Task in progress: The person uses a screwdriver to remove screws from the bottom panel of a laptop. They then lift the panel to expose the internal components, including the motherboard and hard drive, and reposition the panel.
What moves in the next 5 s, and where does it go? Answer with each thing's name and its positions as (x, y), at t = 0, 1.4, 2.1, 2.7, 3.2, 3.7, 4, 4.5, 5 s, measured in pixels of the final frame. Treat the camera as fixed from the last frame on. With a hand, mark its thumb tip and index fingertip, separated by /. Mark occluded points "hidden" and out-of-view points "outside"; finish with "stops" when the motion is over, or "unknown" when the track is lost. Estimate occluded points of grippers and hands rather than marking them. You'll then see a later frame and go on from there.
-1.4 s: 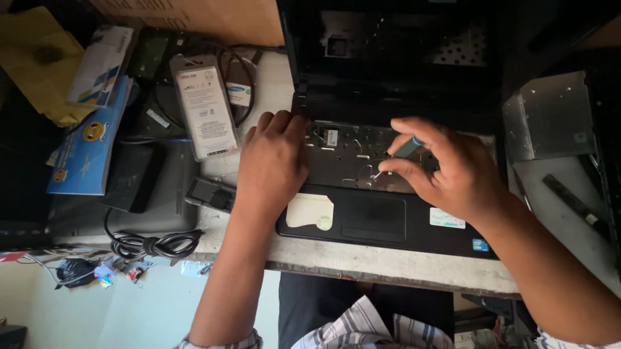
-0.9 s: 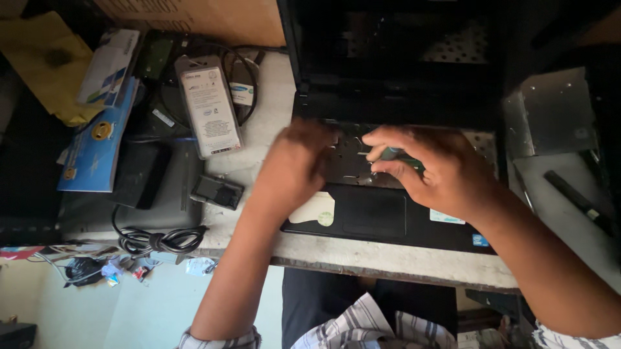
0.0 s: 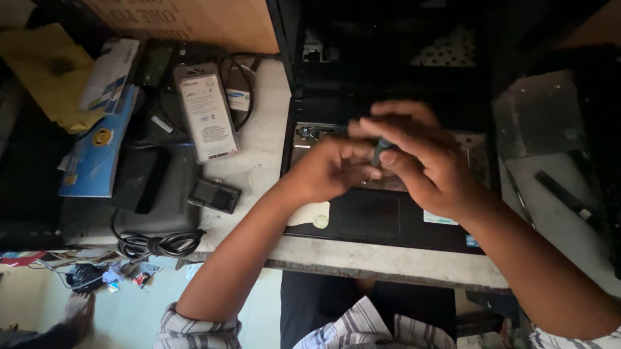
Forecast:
teal-handled precision screwdriver: (379, 153) (386, 149) (386, 149) (388, 143) (382, 151) (382, 160) (380, 156) (380, 154) (399, 145)
left hand: (378, 176)/(389, 164) (385, 171)/(388, 168) (385, 173)/(388, 168) (381, 164)/(388, 164) (382, 170)/(385, 159) (379, 170)/(378, 152) (379, 172)/(384, 156) (381, 182)/(384, 160) (357, 183)/(375, 167)
right hand: (379, 160)/(369, 127) (376, 157)/(380, 121) (376, 158)/(382, 121) (374, 152)/(388, 109) (378, 158)/(376, 127) (367, 172)/(367, 142) (375, 173)/(373, 137) (376, 155)/(369, 130) (393, 148)/(400, 113)

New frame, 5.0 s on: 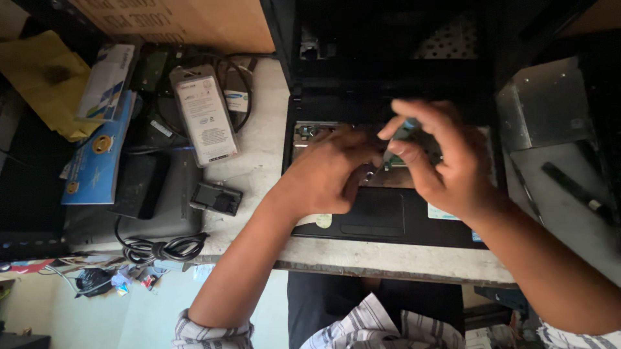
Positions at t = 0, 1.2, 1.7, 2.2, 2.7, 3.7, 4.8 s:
teal-handled precision screwdriver: (397, 141) (455, 93) (409, 108) (321, 102) (358, 76) (386, 82) (393, 96)
left hand: (356, 180)/(374, 163) (250, 163)/(249, 154) (200, 202)/(202, 196) (201, 199)/(199, 195) (264, 198)/(254, 173) (296, 182)/(269, 142) (294, 181)/(267, 141)
right hand: (391, 143)/(398, 107) (448, 86)/(473, 53) (405, 102)/(413, 63) (313, 109)/(301, 66) (355, 77)/(360, 29) (395, 83)/(403, 62) (399, 92)/(406, 67)

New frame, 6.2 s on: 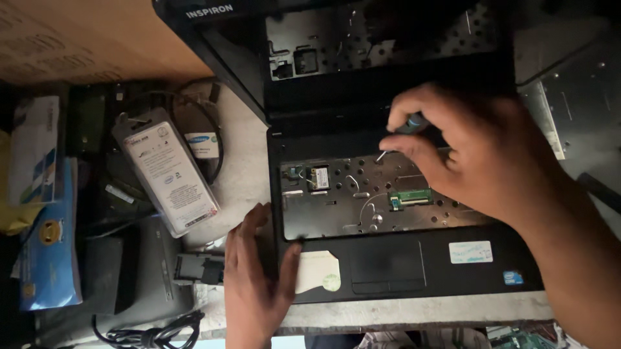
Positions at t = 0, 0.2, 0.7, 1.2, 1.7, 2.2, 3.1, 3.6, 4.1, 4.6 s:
teal-handled precision screwdriver: (405, 130) (403, 141) (393, 147) (385, 153) (384, 137) (389, 136) (382, 135) (389, 137) (396, 125) (388, 129)
left hand: (297, 244)/(258, 207) (297, 242)/(259, 206) (296, 239)/(263, 206) (383, 160)/(389, 141) (366, 152)/(375, 145) (381, 154)/(381, 134) (378, 149)/(382, 138) (381, 154)/(381, 139) (380, 149)/(391, 122) (372, 150)/(381, 128)
right hand: (387, 149)/(401, 118) (388, 159)/(390, 140) (360, 155)/(382, 145) (372, 154)/(395, 141) (367, 152)/(394, 134) (371, 152)/(385, 131) (397, 145)/(379, 118) (379, 157)/(378, 122) (400, 135)/(385, 97) (380, 158)/(383, 111)

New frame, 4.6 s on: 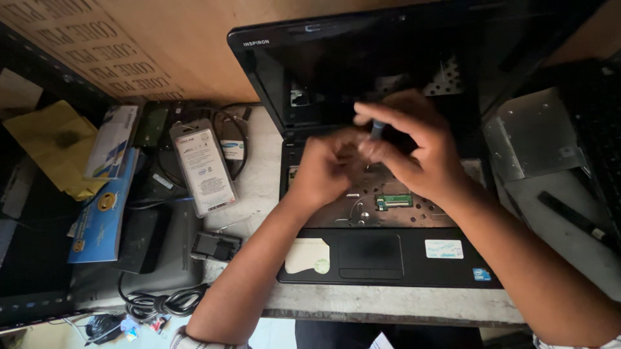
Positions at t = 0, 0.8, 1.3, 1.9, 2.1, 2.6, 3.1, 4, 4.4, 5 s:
teal-handled precision screwdriver: (375, 136) (389, 130) (381, 137) (384, 134) (385, 136) (399, 119) (501, 132) (549, 144) (531, 156) (485, 166)
left hand: (366, 159)/(373, 141) (343, 177)/(358, 151) (344, 169)/(360, 152) (356, 177)/(359, 159) (361, 175)/(365, 169) (194, 243)/(193, 252) (254, 210)/(246, 197) (285, 154)/(284, 147) (275, 153)/(278, 143) (259, 158)/(266, 141)
right hand: (364, 151)/(363, 112) (379, 130)/(380, 90) (365, 139)/(365, 102) (374, 134)/(376, 95) (382, 128)/(390, 94) (416, 99)/(409, 97) (519, 114)/(524, 86) (556, 124)/(572, 109) (534, 165)/(529, 150) (503, 179)/(496, 163)

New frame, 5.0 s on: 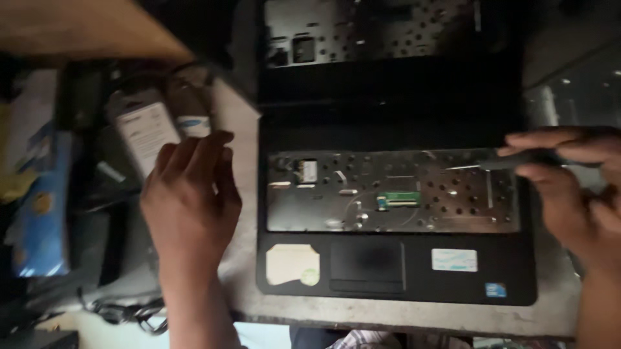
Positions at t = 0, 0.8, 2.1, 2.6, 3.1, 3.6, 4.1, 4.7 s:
teal-handled precision screwdriver: (514, 161) (507, 143) (541, 154) (525, 209) (525, 209) hidden hidden hidden
black Inspiron laptop: (393, 143) (393, 143) (393, 143) (380, 148) (377, 149) (394, 177) (383, 169) (383, 162)
left hand: (220, 159)/(227, 136) (233, 168)/(228, 155) (268, 169)/(249, 180) (346, 311)/(341, 221) (335, 300)/(336, 223) (342, 312)/(263, 262) (336, 304)/(228, 267) (335, 301)/(216, 273)
right hand: (535, 176)/(529, 157) (509, 149)/(501, 133) (522, 168)/(549, 141) (394, 311)/(377, 212) (407, 301)/(392, 219) (416, 323)/(394, 223) (412, 323)/(396, 226) (416, 303)/(404, 233)

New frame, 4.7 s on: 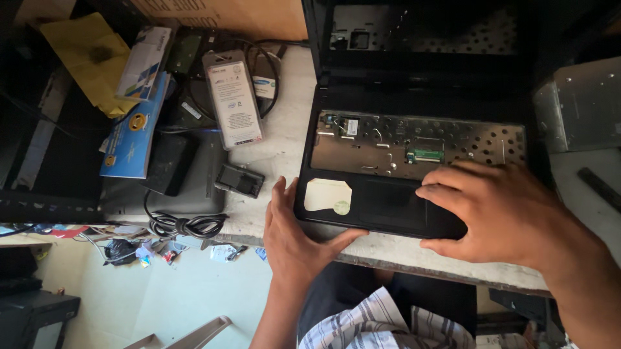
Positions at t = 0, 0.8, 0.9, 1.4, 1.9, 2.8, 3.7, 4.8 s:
left hand: (364, 232)/(276, 180) (362, 231)/(278, 182) (360, 228)/(280, 183) (347, 227)/(280, 179) (343, 225)/(287, 178) (342, 230)/(298, 180) (347, 225)/(297, 178) (344, 228)/(292, 171)
right hand: (433, 249)/(428, 192) (433, 247)/(448, 225) (433, 247)/(449, 227) (435, 246)/(451, 231) (458, 245)/(497, 220) (527, 208)/(549, 198) (515, 210)/(541, 184) (525, 208)/(544, 193)

